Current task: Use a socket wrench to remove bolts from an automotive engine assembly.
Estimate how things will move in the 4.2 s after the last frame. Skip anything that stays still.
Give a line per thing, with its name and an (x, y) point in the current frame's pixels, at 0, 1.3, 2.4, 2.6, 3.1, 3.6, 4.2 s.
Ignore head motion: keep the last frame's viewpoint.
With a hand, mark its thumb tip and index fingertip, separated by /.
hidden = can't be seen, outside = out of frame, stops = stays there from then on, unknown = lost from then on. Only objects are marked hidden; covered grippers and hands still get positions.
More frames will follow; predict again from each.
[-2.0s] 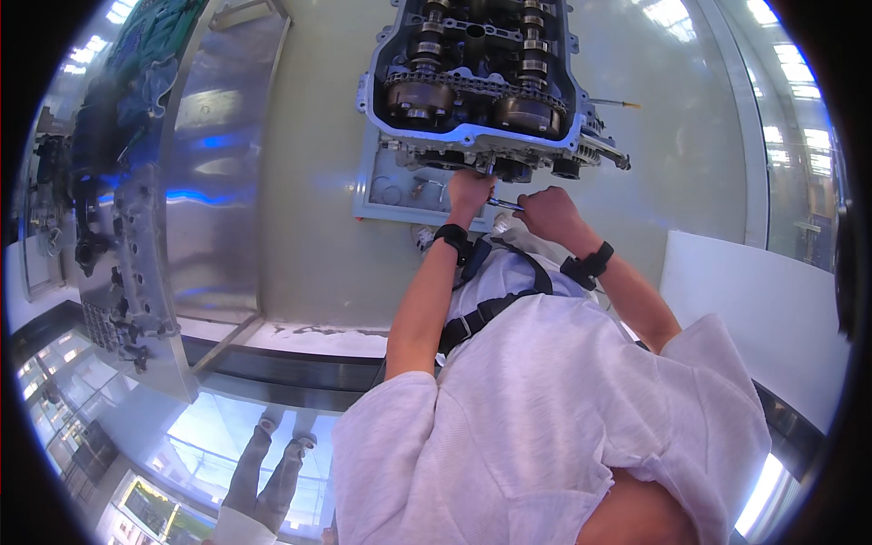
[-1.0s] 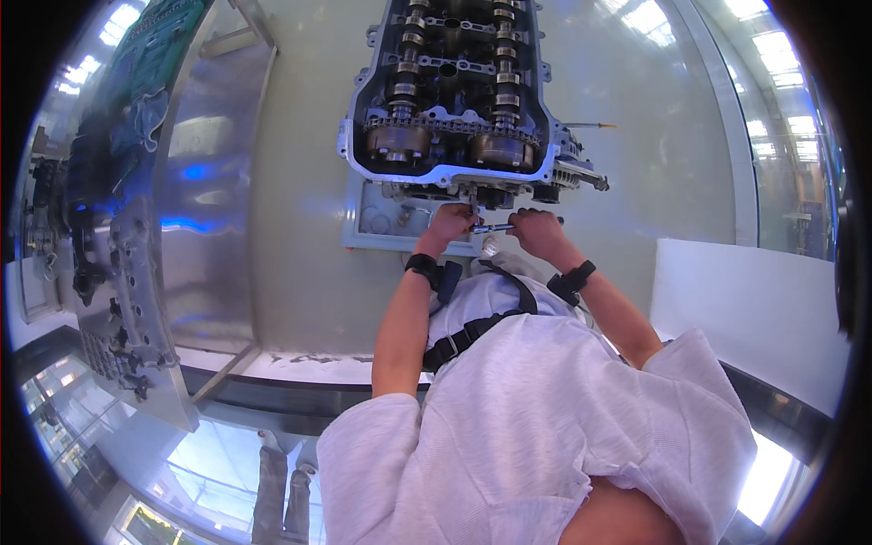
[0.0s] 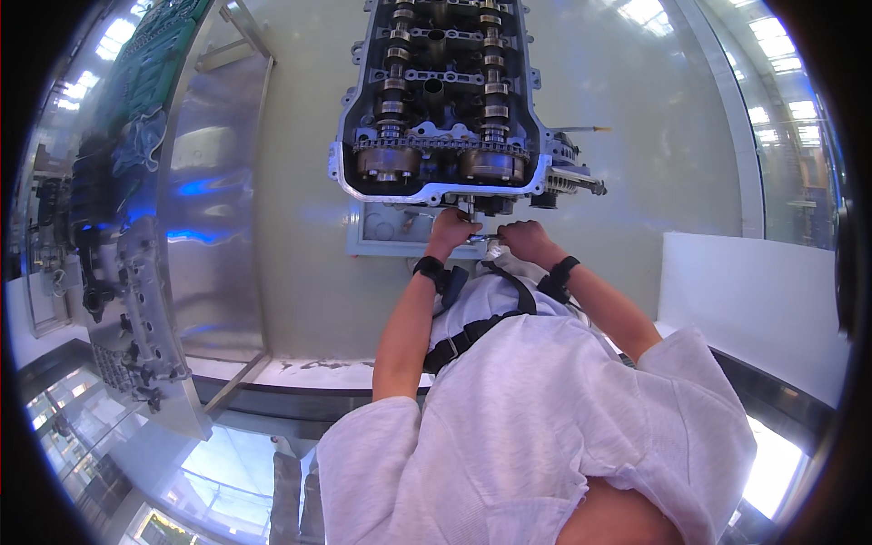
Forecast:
chrome ratchet socket wrench with black handle: (488, 237) (469, 229) (469, 237) (467, 239) (478, 239) (485, 238) (489, 236)
right hand: (501, 242)/(504, 236) (462, 202)/(456, 210) (473, 241)/(472, 233) (469, 243)/(471, 234) (475, 240)/(482, 235) (482, 240)/(488, 231) (492, 241)/(498, 231)

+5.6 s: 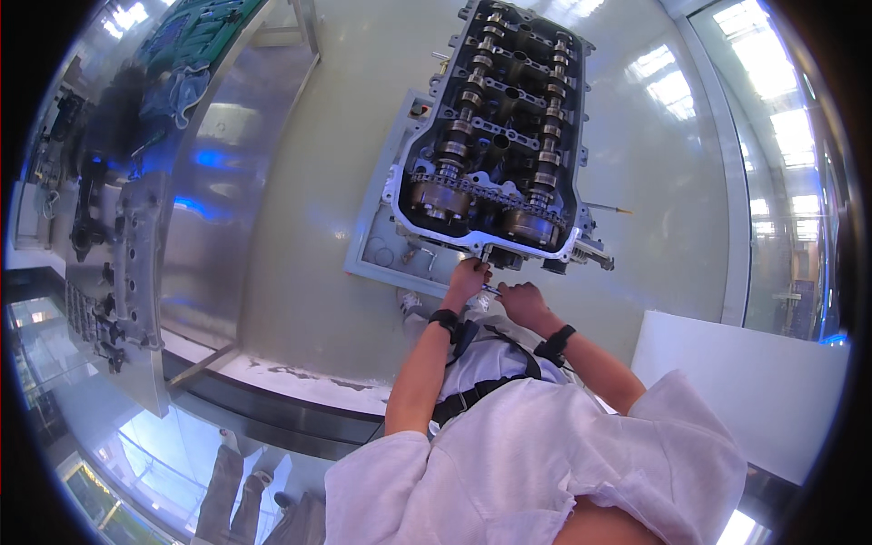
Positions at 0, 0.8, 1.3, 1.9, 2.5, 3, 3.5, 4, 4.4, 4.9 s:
chrome ratchet socket wrench with black handle: (493, 290) (491, 291) (484, 292) (497, 292) (503, 287) (505, 285) (511, 286) (490, 285) stops
left hand: (489, 260)/(489, 264) (488, 258)/(480, 262) (477, 255)/(471, 254) (483, 254)/(473, 253) (497, 252)/(483, 247) (499, 251)/(485, 245) (491, 260)/(494, 266) (486, 266)/(478, 269) stops
right hand: (498, 296)/(503, 287) (492, 291)/(500, 288) (495, 301)/(498, 291) (508, 301)/(514, 292) (515, 292)/(523, 284) (512, 292)/(523, 285) (520, 290)/(534, 287) (501, 288)/(503, 284) (507, 290)/(513, 285) (502, 297)/(512, 287)

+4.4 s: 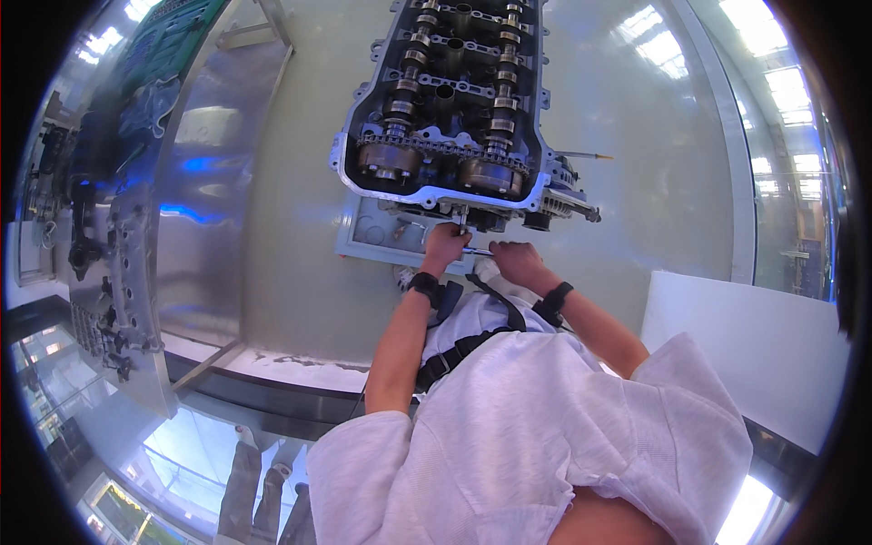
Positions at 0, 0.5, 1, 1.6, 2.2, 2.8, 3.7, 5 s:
left hand: (470, 232)/(462, 238) (466, 226)/(459, 235) (467, 225)/(458, 230) (473, 215)/(468, 220) (465, 213)/(461, 220) (471, 211)/(463, 216) (482, 211)/(467, 213) (468, 221)/(459, 223)

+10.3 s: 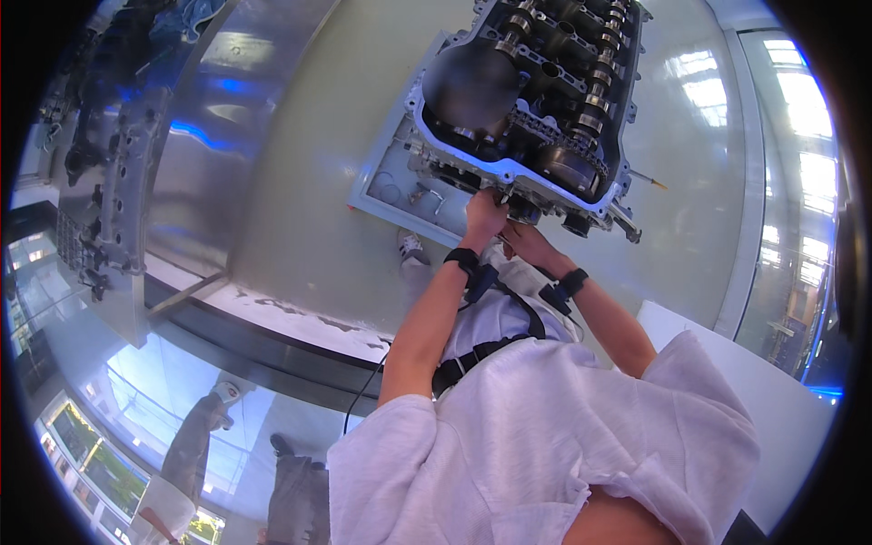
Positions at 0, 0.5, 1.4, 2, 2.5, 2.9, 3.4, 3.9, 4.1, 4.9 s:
chrome ratchet socket wrench with black handle: (503, 237) (511, 244) (511, 246) (523, 245) (524, 244) (525, 246) (527, 248) (526, 246) stops
left hand: (504, 202)/(501, 195) (509, 207)/(504, 197) (500, 203)/(502, 215) (508, 212)/(501, 212) (508, 207)/(499, 205) (509, 205)/(500, 207) (508, 206)/(504, 207) (510, 202)/(504, 202) (496, 203)/(491, 204) (515, 206)/(506, 199)
right hand: (501, 229)/(501, 233) (507, 243)/(514, 236) (509, 252)/(521, 246) (523, 251)/(532, 244) (526, 244)/(535, 238) (531, 252)/(539, 242) (528, 254)/(539, 250) (525, 252)/(536, 251) (532, 257)/(544, 249) (526, 248)/(532, 244)

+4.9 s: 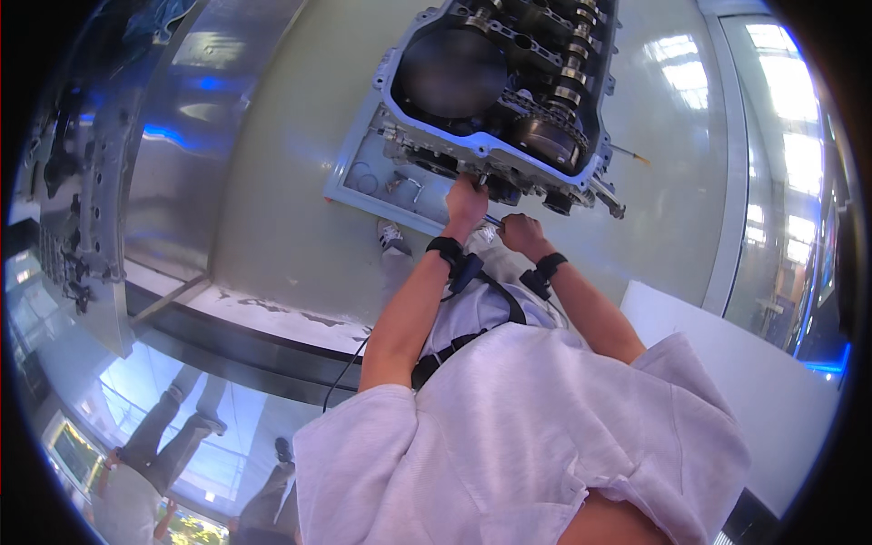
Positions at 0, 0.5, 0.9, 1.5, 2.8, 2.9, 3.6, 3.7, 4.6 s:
left hand: (484, 185)/(474, 179) (473, 180)/(462, 175) (474, 180)/(467, 178) (469, 181)/(461, 180) (461, 175)/(473, 191) (457, 171)/(469, 188) (457, 174)/(463, 191) (462, 173)/(463, 191) (459, 172)/(455, 189)
right hand: (499, 228)/(505, 223) (484, 216)/(491, 217) (503, 231)/(516, 224) (493, 241)/(504, 241) (503, 235)/(515, 237) (503, 235)/(512, 237) (509, 237)/(517, 236) (506, 236)/(515, 236) (503, 233)/(512, 236)

